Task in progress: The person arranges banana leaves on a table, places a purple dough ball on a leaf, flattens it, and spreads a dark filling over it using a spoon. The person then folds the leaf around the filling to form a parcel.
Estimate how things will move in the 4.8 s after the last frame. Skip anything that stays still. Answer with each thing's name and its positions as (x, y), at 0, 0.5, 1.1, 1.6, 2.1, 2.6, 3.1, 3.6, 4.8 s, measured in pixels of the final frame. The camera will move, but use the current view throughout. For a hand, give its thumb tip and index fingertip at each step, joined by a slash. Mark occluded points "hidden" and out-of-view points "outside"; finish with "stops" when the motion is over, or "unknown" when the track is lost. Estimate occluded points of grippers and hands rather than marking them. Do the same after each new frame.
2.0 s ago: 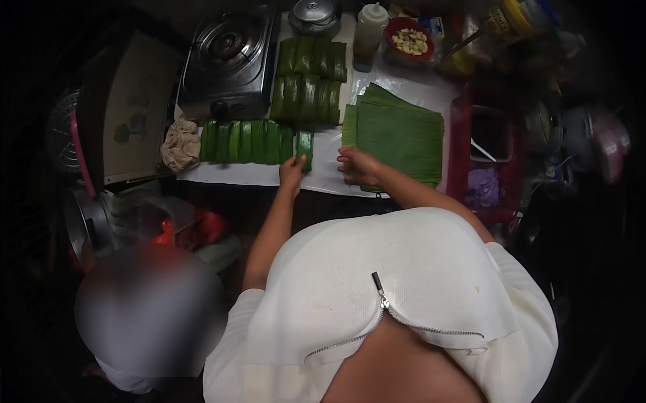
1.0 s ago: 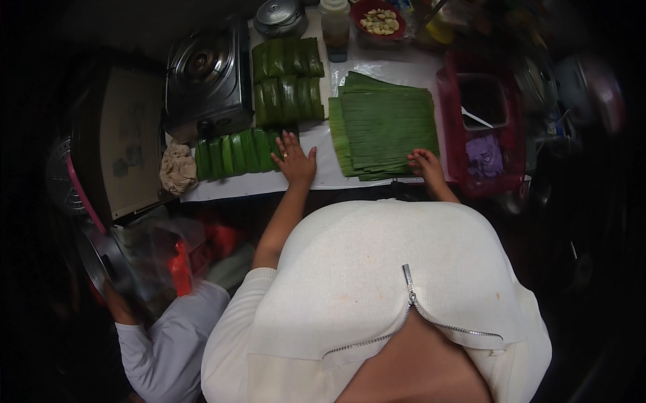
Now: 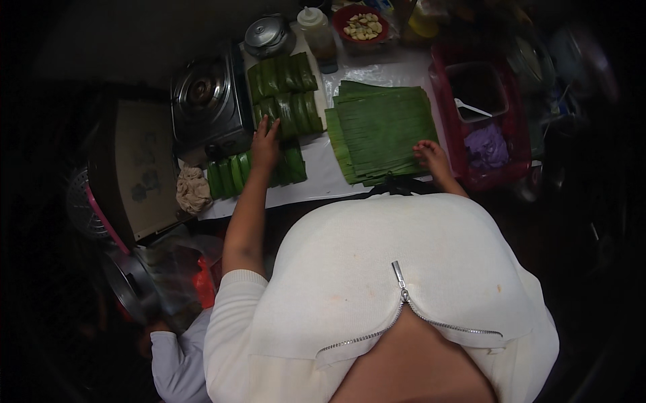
plastic squeeze bottle: (318, 38) (318, 38) (318, 38) (318, 38) (318, 38) (317, 41) (350, 165) (350, 161) (320, 38)
left hand: (274, 142)/(278, 118) (264, 143)/(262, 123) (351, 160)/(336, 140) (362, 159)/(350, 136) (367, 101)/(339, 85) (333, 31)/(307, 27) (366, 170)/(350, 156) (370, 164)/(356, 150) (384, 132)/(374, 111)
right hand: (420, 146)/(418, 144) (424, 148)/(422, 146) (410, 142)/(432, 124) (412, 148)/(425, 128) (502, 159)/(504, 152) (501, 164)/(504, 160) (494, 159)/(498, 153) (494, 158)/(498, 151) (417, 166)/(412, 144)

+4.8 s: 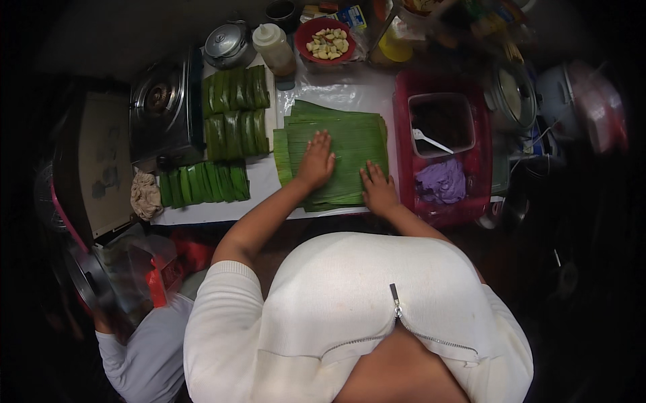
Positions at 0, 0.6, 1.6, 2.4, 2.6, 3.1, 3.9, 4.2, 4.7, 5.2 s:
purple dough ball: hidden hidden hidden hidden hidden hidden (453, 169) (464, 179) (507, 181) (394, 174)
left hand: (334, 156)/(327, 133) (359, 183)/(355, 156) (357, 158)/(349, 133) (354, 172)/(352, 145) (333, 141)/(322, 119) (318, 198)/(308, 178) (320, 189)/(313, 170) (308, 177)/(300, 160) (305, 183)/(297, 168) (406, 176)/(401, 160)
right hand: (365, 193)/(363, 170) (370, 193)/(366, 171) (372, 196)/(370, 173) (370, 195)/(368, 172) (377, 197)/(373, 179) (431, 185)/(413, 170) (445, 173)/(449, 165) (457, 174)/(463, 169) (505, 173)/(509, 171) (420, 198)/(432, 162)

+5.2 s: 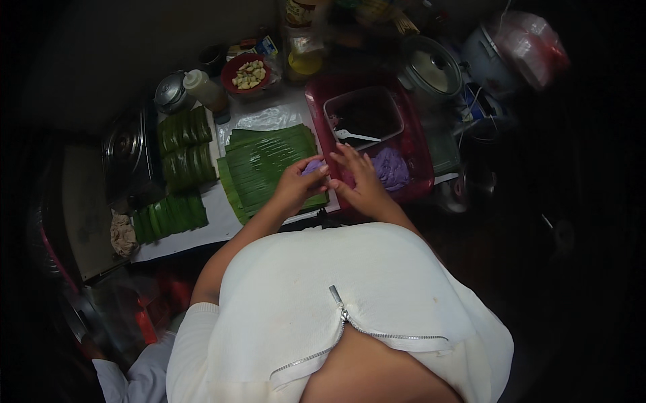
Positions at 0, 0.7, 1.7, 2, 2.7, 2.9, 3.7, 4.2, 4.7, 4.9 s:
purple dough ball: (314, 169) (282, 209) (327, 191) (313, 198) (292, 176) (288, 186) (269, 180) (283, 182) (311, 180) (319, 177)
left hand: (322, 167)/(320, 156) (281, 188)/(288, 198) (332, 173)/(337, 172) (311, 170)/(326, 182) (309, 165)/(305, 153) (296, 173)/(296, 169) (255, 154)/(271, 169) (286, 176)/(288, 166) (307, 167)/(314, 162) (318, 164)/(327, 159)
right hand: (337, 182)/(344, 148) (369, 184)/(362, 172) (335, 196)/(335, 164) (356, 173)/(356, 162) (304, 136)/(273, 143) (301, 143)/(267, 148) (339, 152)/(332, 148) (378, 178)/(380, 170) (350, 157)/(351, 148) (323, 166)/(323, 156)

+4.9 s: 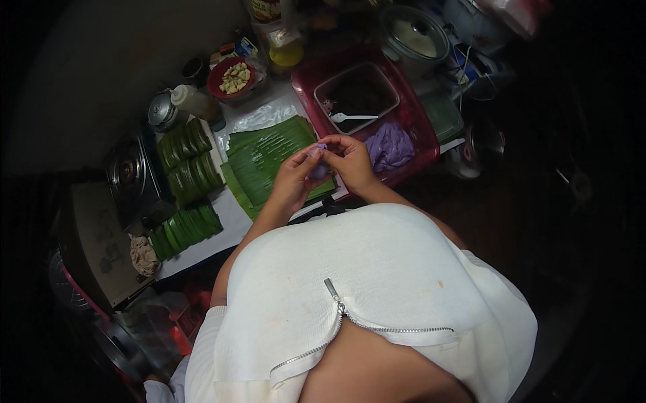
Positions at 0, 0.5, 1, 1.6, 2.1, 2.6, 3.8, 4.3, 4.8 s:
purple dough ball: (318, 164) (311, 166) (312, 173) (312, 179) (296, 181) (297, 169) (285, 167) (273, 175) (266, 171)
left hand: (315, 151)/(323, 145) (310, 160)/(313, 151) (309, 162)/(305, 150) (314, 169)/(308, 153) (304, 168)/(306, 156) (316, 163)/(307, 147) (272, 190)/(260, 129) (258, 180)/(239, 126) (217, 161)/(218, 122)
right hand: (320, 153)/(319, 143) (370, 132)/(370, 124) (334, 166)/(330, 151) (339, 156)/(338, 152) (367, 144)/(365, 135) (294, 129)/(265, 137) (292, 121)/(263, 121) (292, 129)/(260, 131) (300, 125)/(265, 134)

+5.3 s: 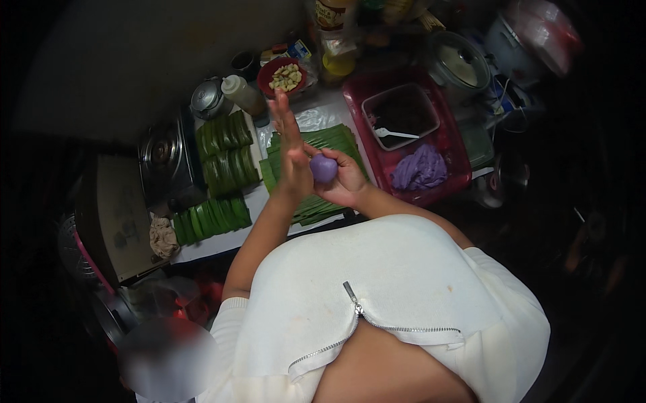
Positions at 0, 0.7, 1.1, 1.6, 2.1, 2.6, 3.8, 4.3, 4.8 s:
purple dough ball: (323, 168) (320, 175) (333, 175) (335, 183) (336, 190) (344, 188) (320, 170) stops
left hand: (302, 157)/(293, 96) (301, 179)/(288, 132) (320, 201)/(300, 137) (346, 171)/(320, 125) (331, 158)/(317, 127) (332, 175)/(329, 138) (340, 187)/(327, 160) (333, 190)/(320, 164) (331, 186)/(315, 161)

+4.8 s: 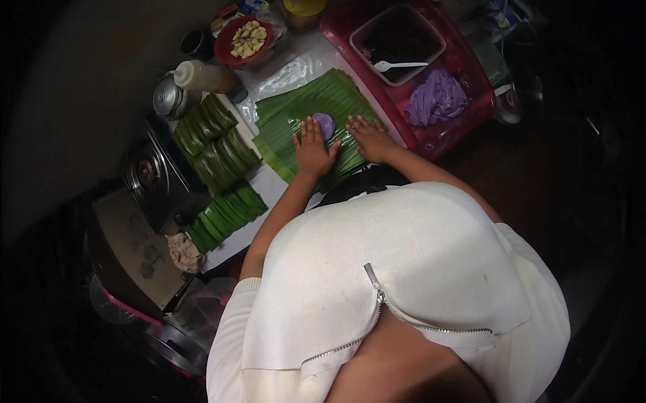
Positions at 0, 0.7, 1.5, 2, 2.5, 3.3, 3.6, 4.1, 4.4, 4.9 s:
left hand: (340, 141)/(313, 119) (349, 145)/(323, 117) (350, 154)/(330, 128) (343, 155)/(321, 133) (342, 141)/(324, 122) (347, 136)/(335, 111) (343, 140)/(328, 116) (348, 139)/(332, 116) (343, 134)/(329, 115) (345, 159)/(328, 134)
right hand: (360, 149)/(348, 126) (362, 150)/(348, 126) (347, 141)/(327, 119) (344, 143)/(325, 118) (352, 153)/(333, 129) (357, 156)/(341, 132) (356, 154)/(339, 130) (354, 146)/(339, 120) (352, 132)/(344, 106) (355, 158)/(337, 132)

